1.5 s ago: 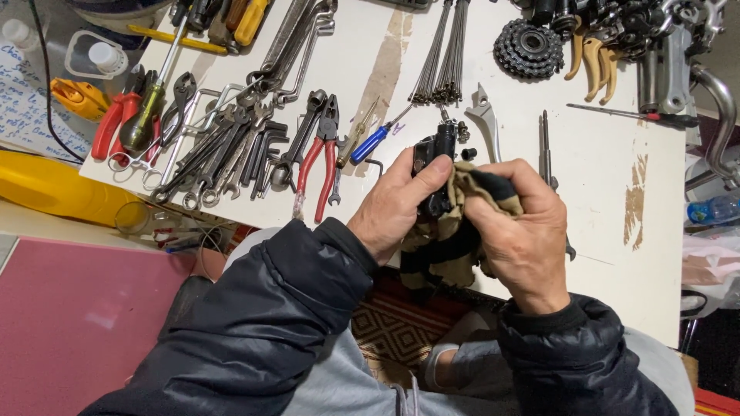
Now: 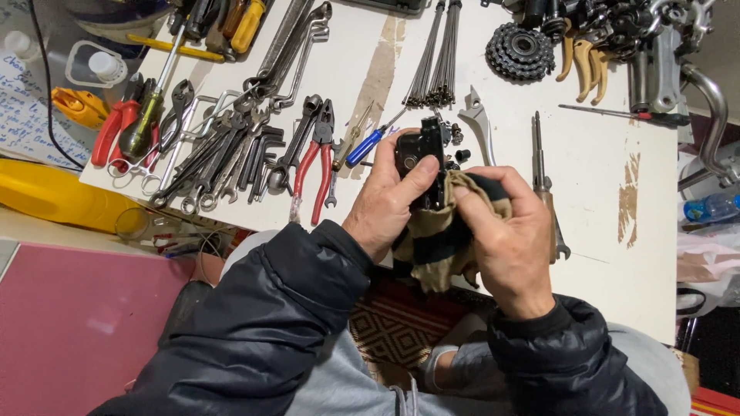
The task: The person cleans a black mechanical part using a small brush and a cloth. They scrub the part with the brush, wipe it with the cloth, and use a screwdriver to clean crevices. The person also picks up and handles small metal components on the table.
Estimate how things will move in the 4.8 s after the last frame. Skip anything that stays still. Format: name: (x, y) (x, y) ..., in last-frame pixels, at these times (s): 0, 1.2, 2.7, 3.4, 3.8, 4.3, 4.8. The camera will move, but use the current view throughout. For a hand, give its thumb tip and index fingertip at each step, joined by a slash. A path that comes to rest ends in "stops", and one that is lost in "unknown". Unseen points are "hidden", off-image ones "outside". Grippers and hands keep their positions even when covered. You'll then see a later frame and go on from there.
black mechanical part: (423, 159) (421, 171) (418, 171) (418, 178) stops
tan and black striped cloth: (445, 233) (457, 224) (425, 232) (428, 238) stops
left hand: (433, 157)/(422, 135) (406, 136)/(417, 147) (412, 137)/(430, 151) (413, 139)/(421, 139) (418, 143)/(423, 139) (422, 147)/(424, 143) (418, 142)/(423, 136)
right hand: (464, 196)/(463, 179) (490, 180)/(500, 166) (437, 203)/(433, 186) (435, 192)/(445, 169) (436, 200)/(437, 197) (438, 206)/(433, 204) (437, 200)/(435, 192)

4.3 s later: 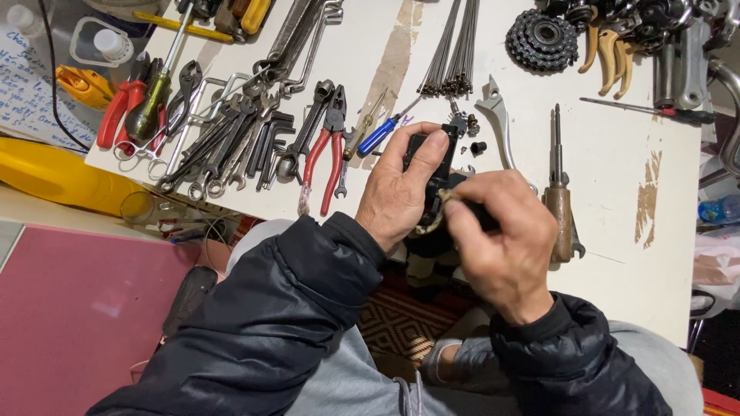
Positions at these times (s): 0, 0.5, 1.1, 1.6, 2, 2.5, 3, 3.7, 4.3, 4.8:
black mechanical part: (438, 176) (436, 172) (436, 172) (440, 180) (444, 177) (445, 193) (447, 191) (455, 205) (452, 190) (454, 192)
tan and black striped cloth: (437, 237) (441, 235) (440, 232) (443, 236) (445, 239) (450, 246) (435, 258) (446, 252) (459, 254) (461, 247)
left hand: (441, 138)/(442, 135) (438, 133)/(442, 126) (439, 134)/(443, 134) (438, 136)/(449, 139) (438, 140)/(452, 140) (429, 141)/(461, 151) (435, 151)/(453, 161) (455, 165)/(462, 159) (436, 143)/(465, 155) (450, 148)/(472, 162)
right hand: (457, 201)/(451, 199) (456, 195)/(454, 187) (456, 186)/(456, 180) (463, 178)/(462, 173) (470, 179)/(466, 173) (468, 169)/(470, 167) (453, 195)/(449, 189) (478, 178)/(476, 177) (475, 207)/(472, 203) (482, 197)/(478, 196)

